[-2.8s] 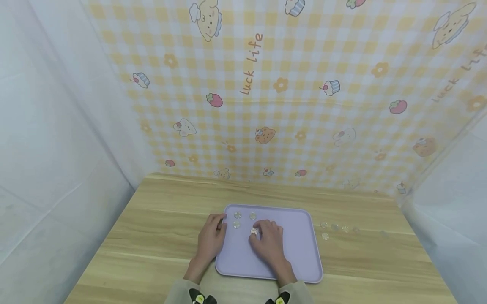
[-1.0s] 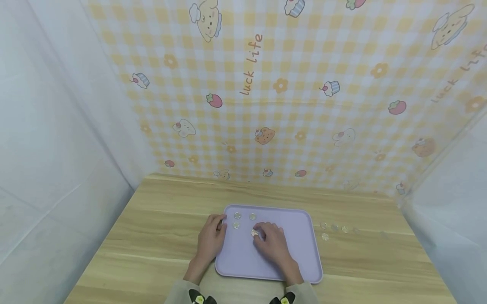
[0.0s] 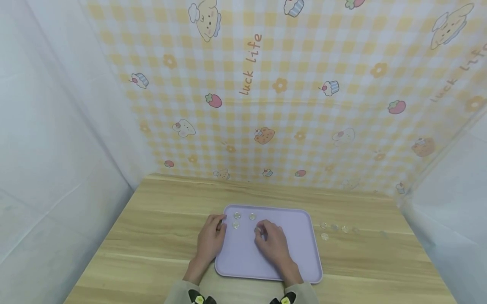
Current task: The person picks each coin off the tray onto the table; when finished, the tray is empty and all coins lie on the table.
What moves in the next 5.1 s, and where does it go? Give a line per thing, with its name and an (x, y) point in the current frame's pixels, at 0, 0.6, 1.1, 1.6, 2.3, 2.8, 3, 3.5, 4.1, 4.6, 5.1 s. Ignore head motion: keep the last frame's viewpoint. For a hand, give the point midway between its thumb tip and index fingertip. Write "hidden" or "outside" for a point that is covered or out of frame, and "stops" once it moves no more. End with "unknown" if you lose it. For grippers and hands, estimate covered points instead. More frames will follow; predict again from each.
small gold coin: (258, 231) (258, 231) (259, 231) (259, 233) (261, 232) (271, 229) (281, 226) (298, 223) (329, 232) (335, 237) (334, 236)
right hand: (254, 232) (253, 231) (253, 233) (253, 235) (255, 235) (266, 230) (275, 228) (295, 225) (326, 231) (333, 236) (333, 237)

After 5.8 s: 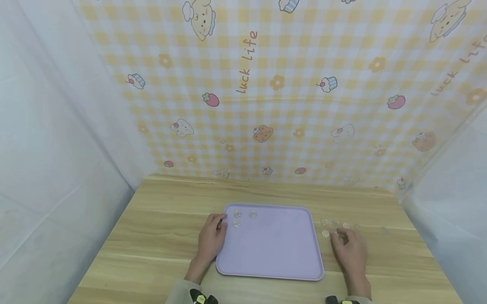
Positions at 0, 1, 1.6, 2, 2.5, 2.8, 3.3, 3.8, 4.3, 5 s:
right hand: (334, 234) (336, 230) (314, 225) (293, 223) (272, 218) (257, 215) (248, 211) (248, 214) (247, 218) (250, 219)

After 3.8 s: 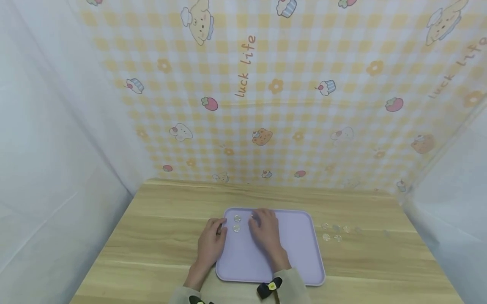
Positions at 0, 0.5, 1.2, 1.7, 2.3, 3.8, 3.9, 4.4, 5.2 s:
right hand: (248, 218) (247, 222) (250, 224) (250, 226) stops

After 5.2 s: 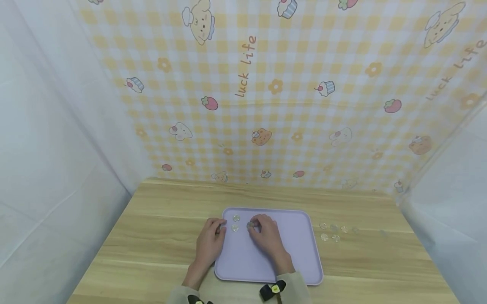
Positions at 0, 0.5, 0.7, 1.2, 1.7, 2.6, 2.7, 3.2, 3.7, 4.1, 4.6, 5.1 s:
small silver coin: (250, 225) (249, 225) (249, 226) (249, 228) (248, 229) (252, 233) (257, 233) (276, 232) (300, 227) (332, 233) (347, 238) (346, 237)
right hand: (247, 227) (244, 227) (245, 228) (244, 230) (244, 231) (249, 233) (253, 233) (271, 235) (298, 228) (330, 231) (346, 237) (347, 238)

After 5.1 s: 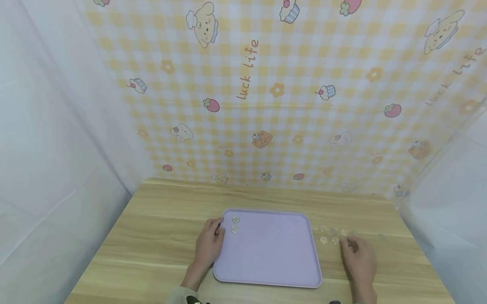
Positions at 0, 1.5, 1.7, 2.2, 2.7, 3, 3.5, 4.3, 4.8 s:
right hand: (346, 241) (335, 236) (324, 234) (294, 232) (261, 231) (246, 230) (230, 225) (230, 233) (232, 230)

